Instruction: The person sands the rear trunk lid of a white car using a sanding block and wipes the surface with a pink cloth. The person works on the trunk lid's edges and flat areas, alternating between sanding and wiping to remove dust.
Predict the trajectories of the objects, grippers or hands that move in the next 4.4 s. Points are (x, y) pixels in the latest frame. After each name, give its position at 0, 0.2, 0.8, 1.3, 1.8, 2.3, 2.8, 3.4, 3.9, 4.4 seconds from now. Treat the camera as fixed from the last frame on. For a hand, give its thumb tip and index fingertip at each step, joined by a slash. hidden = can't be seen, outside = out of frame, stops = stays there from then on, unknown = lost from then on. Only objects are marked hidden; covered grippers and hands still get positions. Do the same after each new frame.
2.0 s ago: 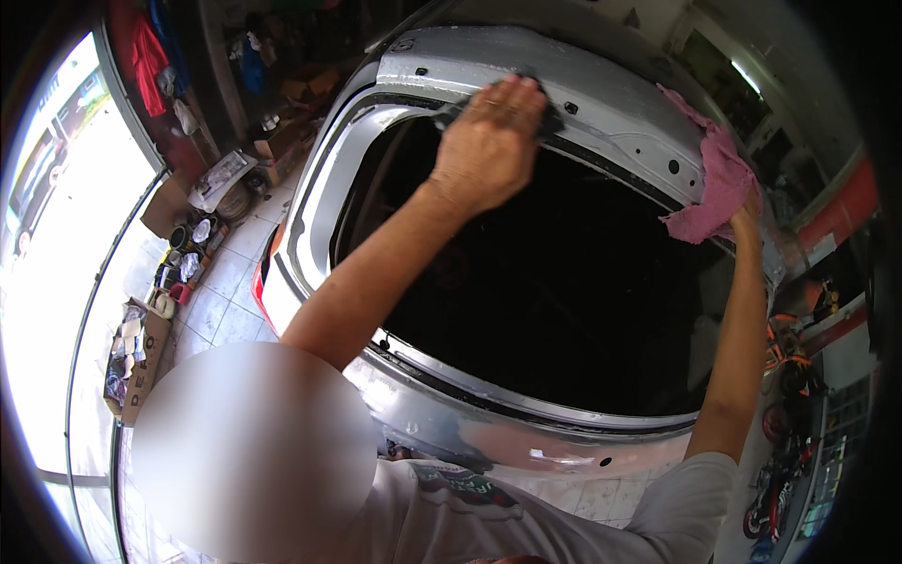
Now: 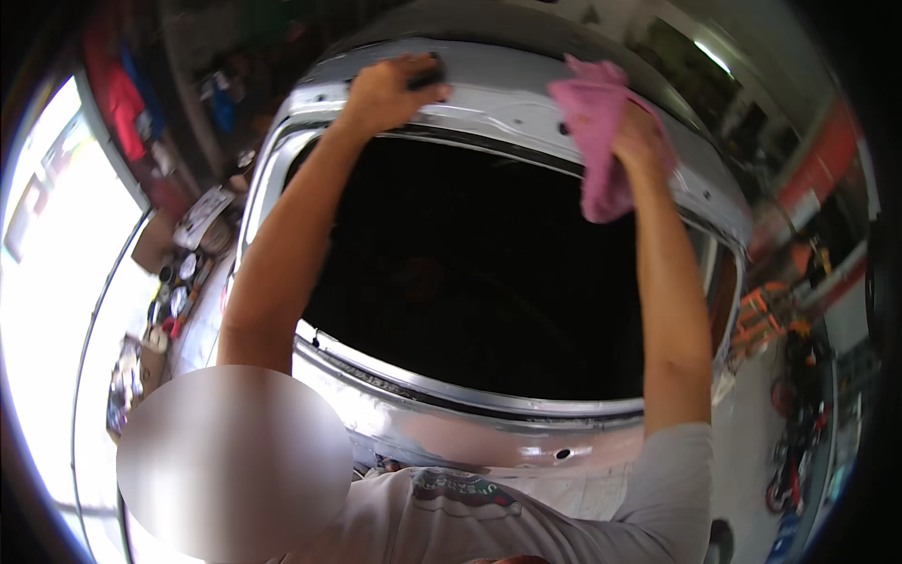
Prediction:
black sandpaper sheet: (427, 73) (414, 71) (420, 86) (485, 99) (561, 130) (594, 145) (654, 162) (718, 201) (723, 248) (709, 274)
pink cloth: (600, 127) (522, 112) (688, 171) (689, 174) (704, 189) (728, 369) (651, 391) (668, 385) (664, 386) (655, 400)
left hand: (451, 95)/(433, 56) (417, 82)/(421, 53) (431, 103)/(451, 79) (471, 108)/(492, 79) (562, 178)/(607, 148) (592, 189)/(636, 172) (659, 201)/(689, 191) (722, 236)/(731, 222) (717, 289)/(724, 284) (711, 304)/(709, 299)
right hand: (580, 118)/(588, 101) (522, 104)/(535, 91) (672, 149)/(679, 137) (679, 145)/(689, 130) (697, 166)/(713, 157) (719, 349)/(737, 336) (631, 400)/(657, 386) (642, 387)/(667, 375) (637, 392)/(673, 384) (662, 413)/(662, 391)

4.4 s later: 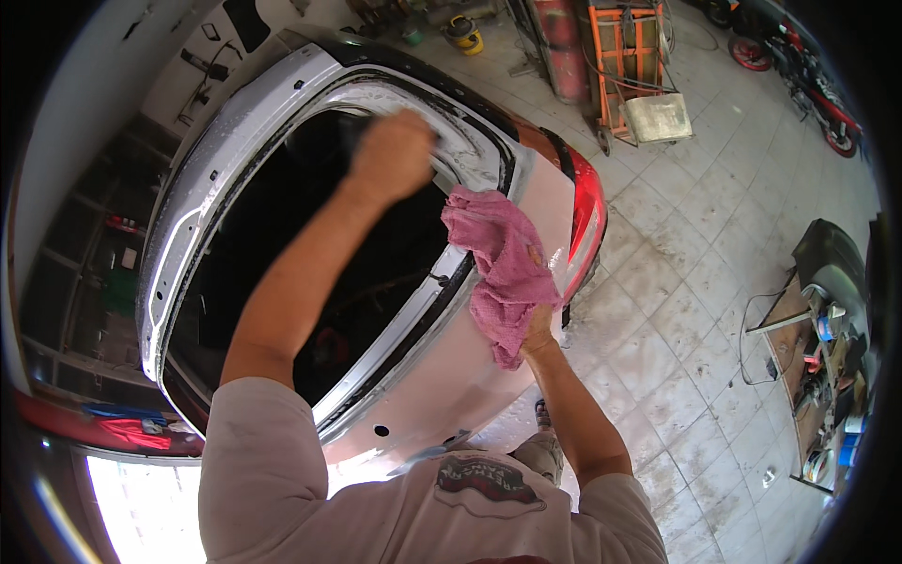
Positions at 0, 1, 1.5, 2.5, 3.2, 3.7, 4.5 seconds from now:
black sandpaper sheet: (369, 135) (460, 181) (404, 310) (331, 423) (270, 471) (265, 475) (202, 425)
pink cloth: (505, 271) (575, 307) (615, 285) (428, 381) (316, 445) (284, 420) (148, 316)
left hand: (419, 139)/(415, 137) (502, 220)/(509, 193) (445, 338)/(450, 302) (359, 436)/(345, 411) (283, 474)/(264, 475) (273, 482)/(261, 484) (214, 416)/(200, 402)
right hand: (524, 276)/(513, 249) (570, 373)/(582, 378) (618, 260)/(604, 235) (405, 375)/(396, 353) (323, 455)/(299, 434) (303, 439)/(282, 428) (152, 332)/(141, 312)

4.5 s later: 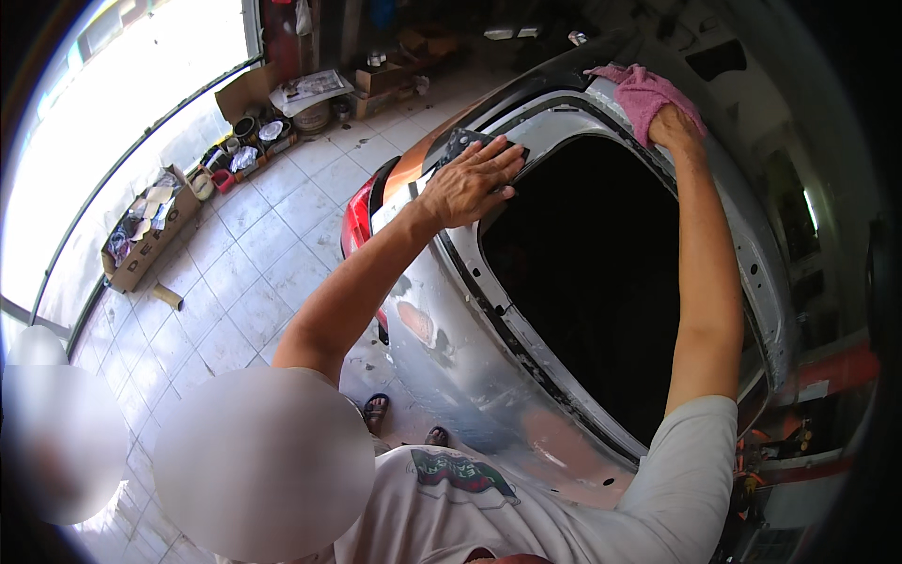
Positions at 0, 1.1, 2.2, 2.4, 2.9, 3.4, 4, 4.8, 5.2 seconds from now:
black sandpaper sheet: (469, 147) (457, 167) (398, 231) (380, 207) (393, 262) (426, 310) (412, 251) (526, 104) (549, 107)
pink cloth: (650, 99) (678, 133) (675, 121) (670, 111) (664, 116) (670, 115) (660, 107) (717, 179) (722, 185)
left hand: (511, 194)/(522, 158) (494, 194)/(486, 157) (456, 235)/(435, 200) (432, 206)/(413, 179) (445, 268)/(431, 236) (462, 339)/(468, 309) (463, 266)/(451, 228) (526, 149)/(550, 131) (548, 143)/(563, 128)
right hand: (631, 97)/(643, 76) (660, 137)/(671, 113) (662, 130)/(674, 113) (651, 115)/(666, 99) (648, 110)/(667, 110) (653, 111)/(671, 102) (649, 107)/(672, 104) (710, 183)/(723, 169) (708, 185)/(726, 173)

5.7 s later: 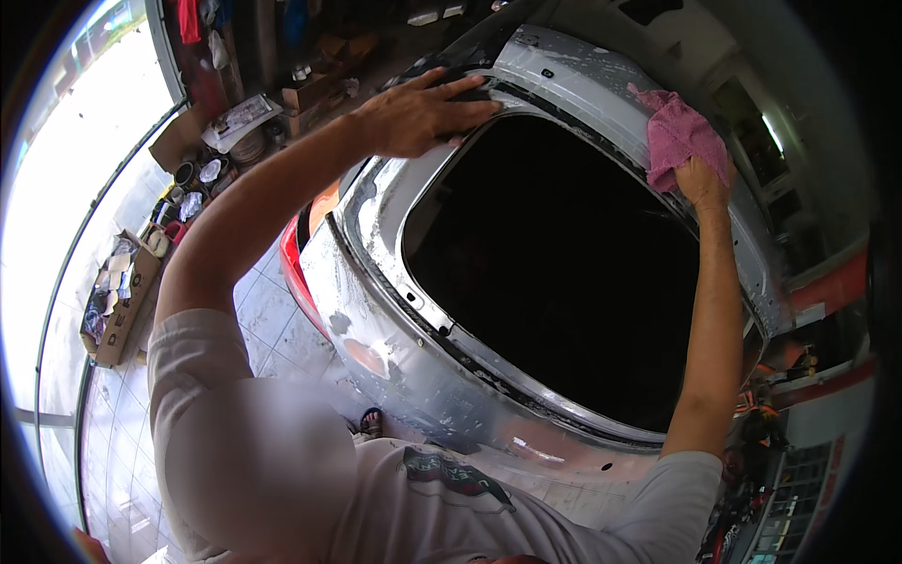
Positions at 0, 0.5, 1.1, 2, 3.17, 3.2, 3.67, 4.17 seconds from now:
black sandpaper sheet: (458, 92) (371, 178) (376, 96) (502, 39) (625, 75) (602, 59) (652, 104) (699, 159)
pink cloth: (682, 137) (571, 63) (743, 214) (742, 217) (756, 217) (759, 224) (732, 183) (738, 205)
left hand: (457, 143)/(496, 116) (400, 222)/(415, 188) (374, 121)/(371, 87) (532, 61)/(512, 36) (641, 85)/(617, 71) (625, 71)/(601, 61) (680, 122)/(660, 106) (730, 194)/(717, 171)
right hand: (666, 138)/(682, 120) (568, 70)/(579, 62) (737, 199)/(745, 199) (739, 204)/(748, 207) (755, 206)/(754, 203) (757, 213)/(756, 206) (729, 181)/(723, 181) (742, 211)/(732, 215)

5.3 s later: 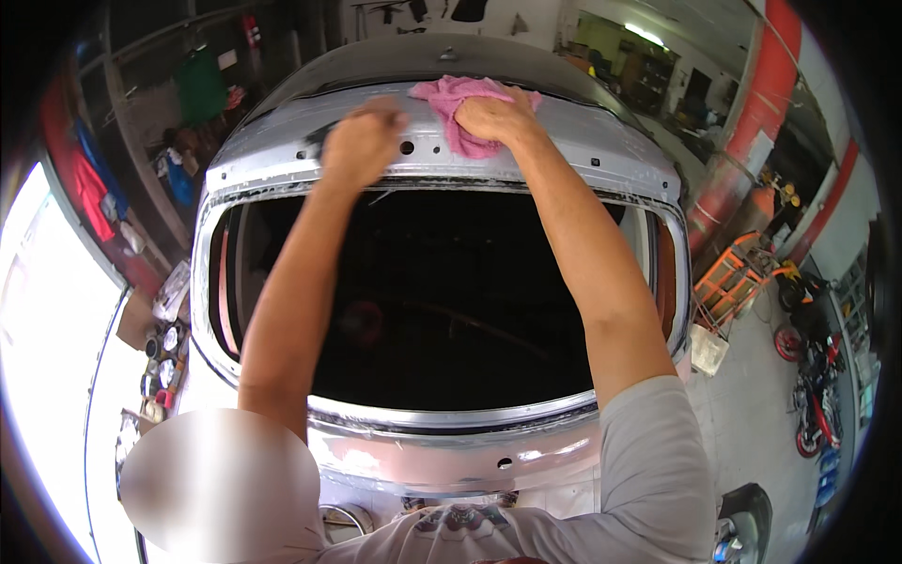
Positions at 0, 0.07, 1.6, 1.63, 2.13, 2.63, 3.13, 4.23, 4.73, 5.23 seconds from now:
black sandpaper sheet: (333, 137) (365, 124) (439, 119) (445, 114) (451, 120) (437, 101) (398, 120) (381, 119) (467, 118) (440, 109)
pink cloth: (465, 107) (469, 101) (626, 139) (626, 139) (624, 135) (621, 134) (626, 134) (487, 120) (633, 139) (630, 140)
left hand: (381, 119)/(374, 108) (418, 116)/(411, 100) (428, 130)/(442, 113) (442, 128)/(460, 111) (453, 127)/(466, 114) (429, 105)/(454, 87) (444, 120)/(438, 109) (372, 144)/(402, 107) (504, 135)/(519, 116) (446, 129)/(453, 115)
right hand: (480, 112)/(479, 115) (475, 101)/(476, 108) (623, 129)/(620, 129) (625, 129)/(622, 129) (623, 129)/(619, 129) (622, 125)/(618, 126) (623, 125)/(620, 126) (495, 112)/(492, 113) (629, 133)/(629, 128) (630, 136)/(626, 131)

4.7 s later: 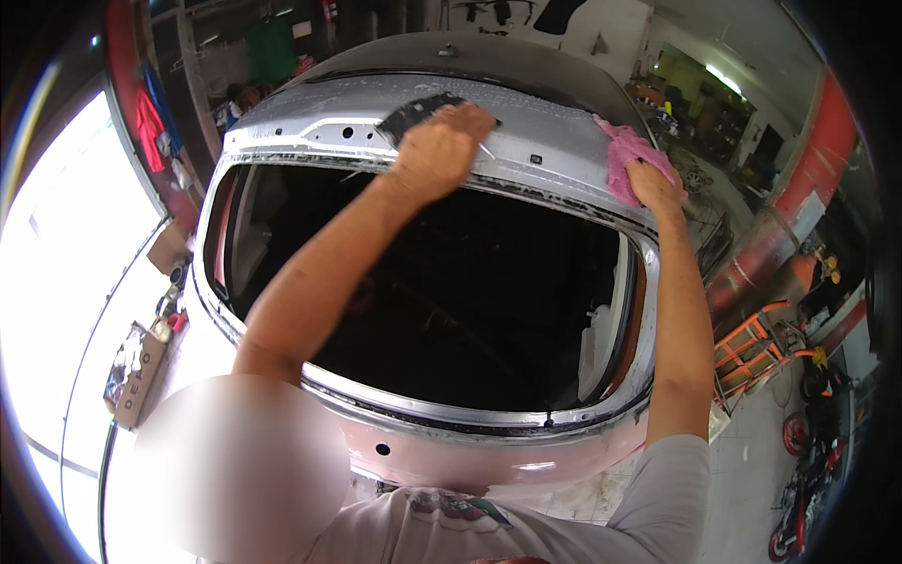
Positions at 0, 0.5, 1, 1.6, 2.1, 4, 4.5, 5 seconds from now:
black sandpaper sheet: (420, 117) (400, 108) (396, 120) (423, 106) (368, 123) hidden hidden (490, 381)
left hand: (457, 135)/(479, 117) (402, 126)/(415, 114) (430, 137)/(456, 113) (442, 148)/(484, 133) (401, 149)/(437, 117) (481, 422)/(494, 415) (481, 421)/(489, 417) (470, 386)/(485, 381)

